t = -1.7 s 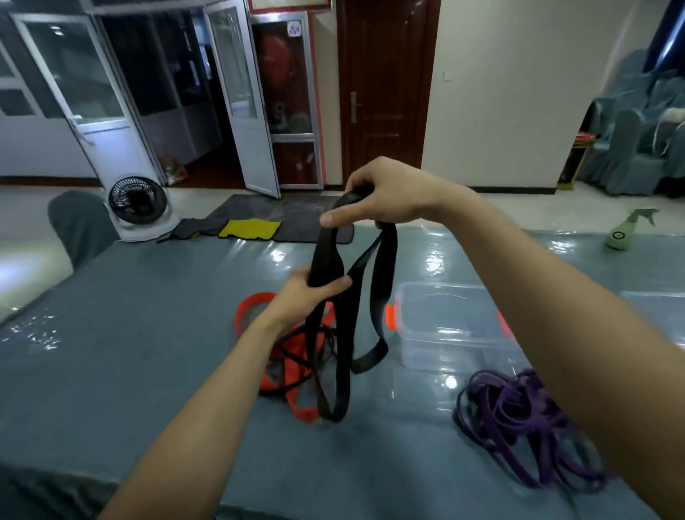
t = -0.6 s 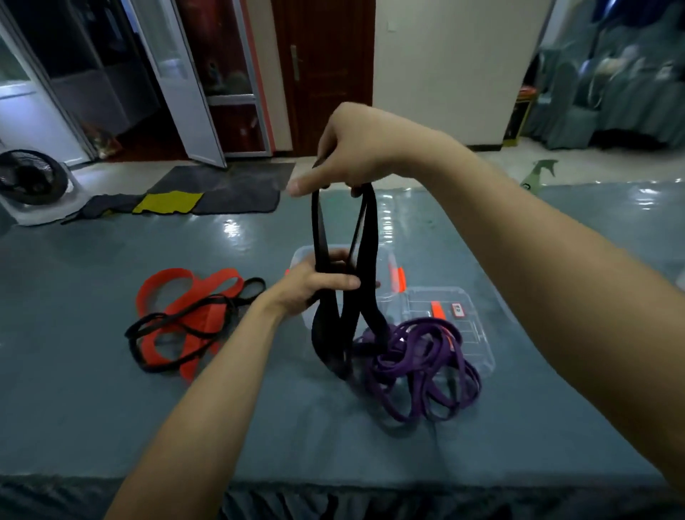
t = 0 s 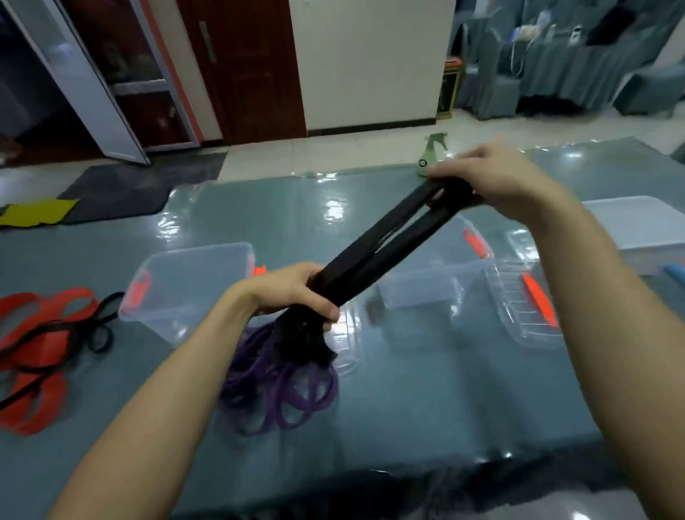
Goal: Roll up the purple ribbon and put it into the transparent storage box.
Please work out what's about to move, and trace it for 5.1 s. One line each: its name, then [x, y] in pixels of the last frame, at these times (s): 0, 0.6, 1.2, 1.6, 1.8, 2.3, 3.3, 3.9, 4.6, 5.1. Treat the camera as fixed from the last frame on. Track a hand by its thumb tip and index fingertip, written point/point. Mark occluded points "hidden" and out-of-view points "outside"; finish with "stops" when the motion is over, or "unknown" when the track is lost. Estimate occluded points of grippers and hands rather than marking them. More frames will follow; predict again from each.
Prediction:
wide black ribbon: [359, 268] [546, 326] [515, 326] [506, 332] [508, 322] [520, 320] hidden hidden hidden hidden
thin black ribbon: [59, 343] [59, 343] [59, 343] [59, 343] [59, 343] [59, 343] [59, 343] [59, 343] [35, 309] [54, 281]
left hand: [339, 317]/[336, 304] [568, 288]/[530, 277] [484, 328]/[461, 322] [476, 342]/[459, 336] [488, 339]/[467, 321] [449, 342]/[441, 330] [24, 430]/[22, 432] outside/[2, 357] outside [99, 362]/[102, 316]
right hand: [423, 170]/[433, 185] [581, 357]/[564, 376] [538, 335]/[541, 326] [551, 345]/[550, 356] [536, 346]/[530, 335] [529, 340]/[525, 340] [131, 380]/[133, 378] [50, 379]/[75, 304] outside outside

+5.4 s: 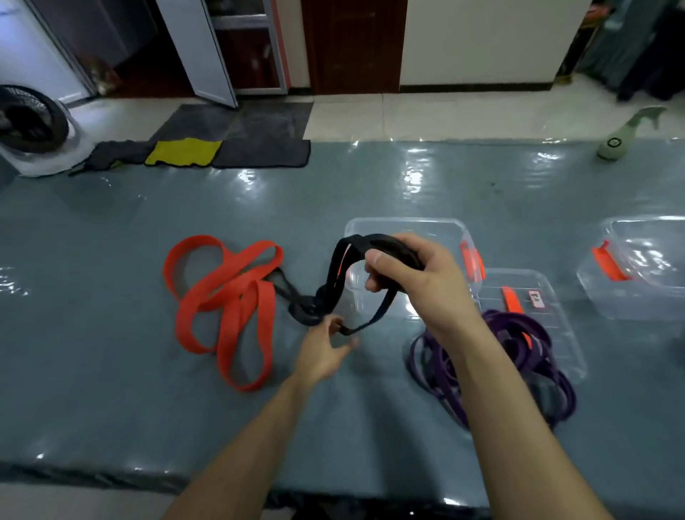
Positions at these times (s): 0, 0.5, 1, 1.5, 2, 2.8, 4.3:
thin black ribbon: [351, 277] [365, 311] [370, 314] [310, 363] [370, 364] [340, 285] [238, 212]
left hand: [361, 341]/[346, 325] [293, 307]/[303, 277] [348, 298]/[346, 297] [245, 358]/[218, 318] [368, 413]/[372, 380] [352, 225]/[356, 173] [159, 8]/outside
right hand: [373, 258]/[372, 256] [404, 292]/[396, 286] [432, 327]/[448, 326] [376, 283]/[380, 299] [543, 323]/[542, 336] [356, 245]/[362, 236] [180, 221]/[204, 202]

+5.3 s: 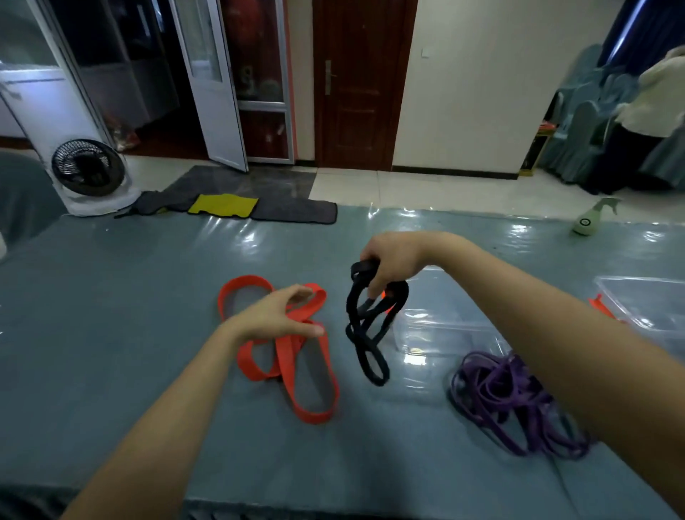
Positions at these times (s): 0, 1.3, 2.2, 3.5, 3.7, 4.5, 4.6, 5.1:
thin black ribbon: [371, 316] [656, 413] outside hidden hidden hidden hidden hidden
red ribbon: [284, 343] [284, 343] [284, 343] [284, 343] [284, 343] [275, 334] [275, 329] [240, 330]
left hand: [319, 339]/[313, 298] [673, 435]/[651, 395] outside [408, 389]/[392, 380] [358, 395]/[346, 388] [257, 344]/[248, 338] [247, 326]/[239, 316] [166, 327]/[135, 323]
right hand: [369, 294]/[375, 283] outside outside [470, 385]/[457, 377] [425, 383]/[416, 377] [277, 395]/[323, 344] [285, 391]/[325, 346] [312, 325]/[316, 320]

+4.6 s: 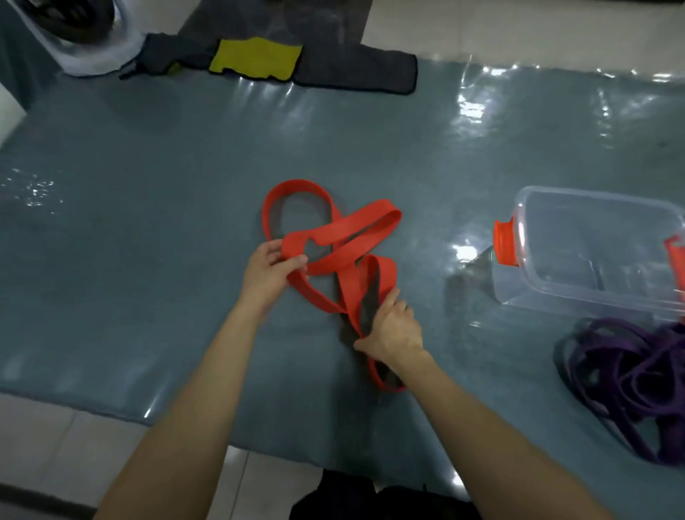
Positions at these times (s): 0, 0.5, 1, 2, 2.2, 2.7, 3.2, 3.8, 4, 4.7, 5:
red ribbon: [335, 257] [298, 257] [363, 219] [445, 208] [424, 202] [408, 231] [458, 206] [453, 157] [597, 198] outside outside
left hand: [304, 265]/[292, 249] [203, 260]/[166, 250] [369, 273]/[358, 207] [599, 160]/[635, 94] [545, 143]/[623, 39] [511, 174]/[550, 31] [589, 117]/[558, 31] unknown
right hand: [352, 343]/[402, 291] [392, 273]/[398, 264] [463, 215]/[461, 163] [592, 277]/[618, 169] [596, 248]/[647, 130] [604, 156]/[582, 132] [552, 275]/[547, 182] [668, 132]/[672, 80] [600, 330]/[659, 183] outside outside

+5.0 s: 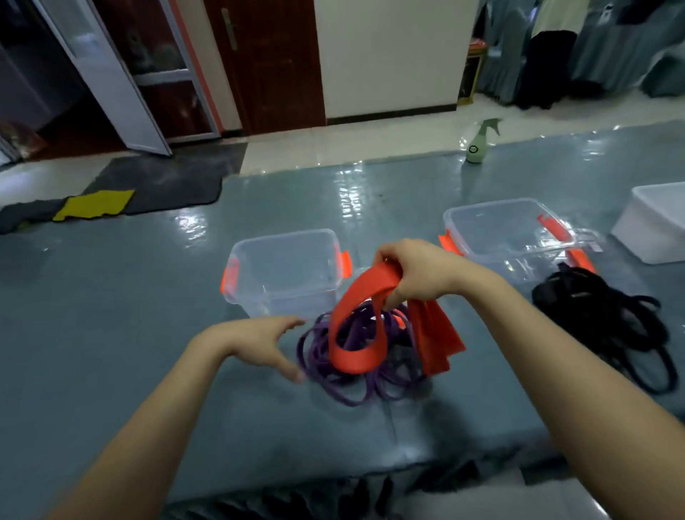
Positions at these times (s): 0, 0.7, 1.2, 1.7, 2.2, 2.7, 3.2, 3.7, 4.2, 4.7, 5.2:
red ribbon: [387, 316] [540, 330] [606, 330] outside outside outside outside outside outside hidden hidden
left hand: [303, 378]/[309, 320] [569, 347]/[548, 324] [630, 310]/[605, 317] outside outside outside [653, 311]/[626, 280] [609, 304]/[577, 285] [594, 301]/[566, 285] [419, 357]/[404, 352] [333, 356]/[316, 355]
right hand: [384, 310]/[383, 275] [520, 272]/[525, 261] [649, 327]/[624, 317] outside outside outside [670, 305]/[654, 290] [622, 296]/[607, 283] [625, 279]/[617, 279] [478, 323]/[475, 323] [382, 325]/[395, 295]

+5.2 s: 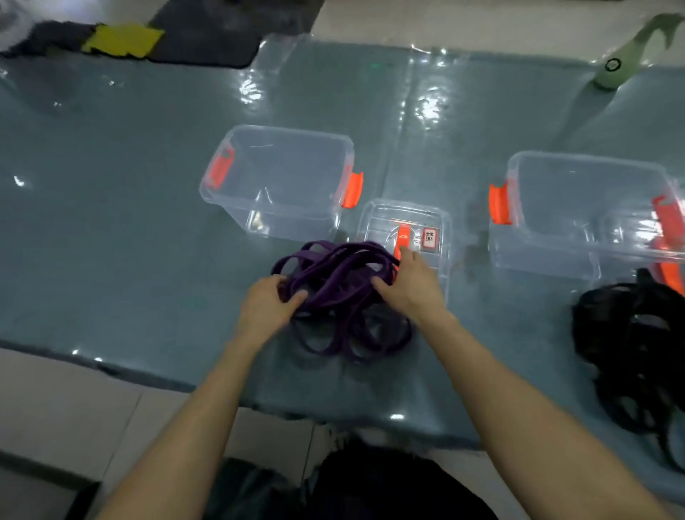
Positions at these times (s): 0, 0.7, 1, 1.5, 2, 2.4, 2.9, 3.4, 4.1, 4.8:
purple ribbon: [342, 292] [340, 269] [338, 230] [128, 109] outside outside [10, 194] [66, 230] [112, 259] [110, 257]
left hand: [307, 293]/[291, 285] [320, 239]/[323, 231] [286, 105]/[304, 91] outside outside outside outside [22, 244]/[40, 229] [43, 296]/[45, 269] [41, 265]/[41, 262]
right hand: [373, 278]/[403, 247] [360, 280]/[382, 242] [313, 230]/[329, 198] [128, 134]/[132, 146] outside outside [84, 174]/[113, 173] [160, 224]/[159, 228] [140, 288]/[158, 262] [118, 270]/[134, 255]

